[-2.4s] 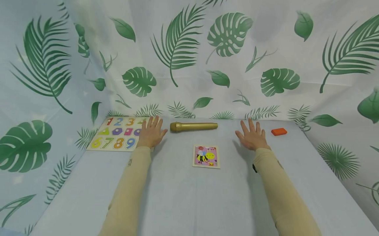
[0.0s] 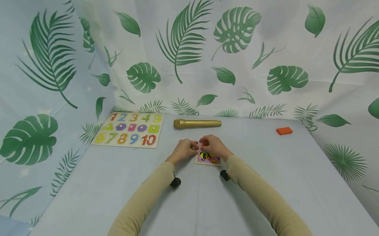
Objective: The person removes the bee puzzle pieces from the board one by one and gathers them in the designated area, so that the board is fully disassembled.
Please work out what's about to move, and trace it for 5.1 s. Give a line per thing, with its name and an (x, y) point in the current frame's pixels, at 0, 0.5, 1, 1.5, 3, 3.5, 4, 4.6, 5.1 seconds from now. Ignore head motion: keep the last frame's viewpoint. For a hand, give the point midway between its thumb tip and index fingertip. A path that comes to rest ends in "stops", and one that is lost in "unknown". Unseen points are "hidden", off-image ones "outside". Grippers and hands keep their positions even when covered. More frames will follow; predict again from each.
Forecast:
pink puzzle piece with red flower: (201, 146) (202, 146) (201, 146) (224, 137) (233, 137) stops
right hand: (206, 145) (206, 146) (206, 145) (229, 134) (239, 137) (238, 134) (215, 141) (211, 146) (211, 147)

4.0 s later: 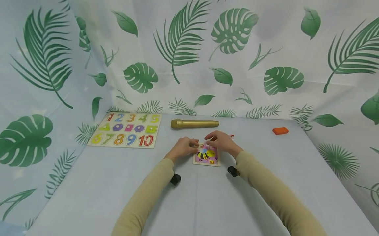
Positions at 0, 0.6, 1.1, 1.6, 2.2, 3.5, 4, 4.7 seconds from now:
pink puzzle piece with wing tip: (207, 148) (205, 147) (205, 148) (205, 147) (204, 147) (206, 146) (209, 141) (244, 138)
right hand: (212, 141) (209, 146) (208, 147) (208, 147) (208, 147) (209, 147) (215, 140) (249, 136)

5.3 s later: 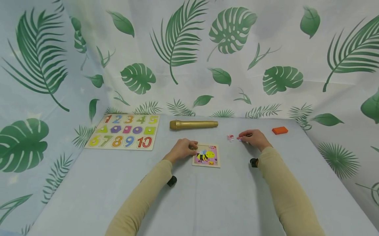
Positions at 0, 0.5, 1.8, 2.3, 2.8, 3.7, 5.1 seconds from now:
right hand: (246, 138) (246, 138) (235, 133) (219, 146) (218, 148) stops

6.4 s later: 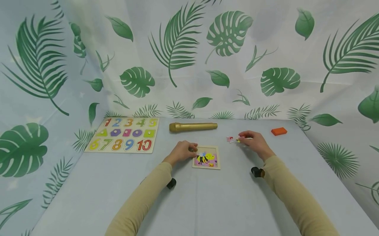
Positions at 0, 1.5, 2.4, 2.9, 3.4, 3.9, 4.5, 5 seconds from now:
pink puzzle piece with yellow patch: (239, 140) (254, 141) stops
right hand: (245, 136) (258, 139) (258, 141) (258, 141) (255, 136) (219, 143) (205, 153) (205, 155)

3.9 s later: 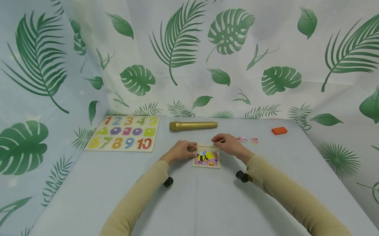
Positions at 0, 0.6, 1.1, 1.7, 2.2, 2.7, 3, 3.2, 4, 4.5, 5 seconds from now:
right hand: (220, 142) (206, 152) stops

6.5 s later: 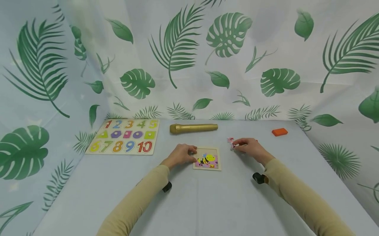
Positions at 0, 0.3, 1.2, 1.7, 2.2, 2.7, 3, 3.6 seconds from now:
right hand: (239, 146) (238, 147) (235, 150) (236, 149) (231, 146) (213, 153) (212, 155) (212, 156)

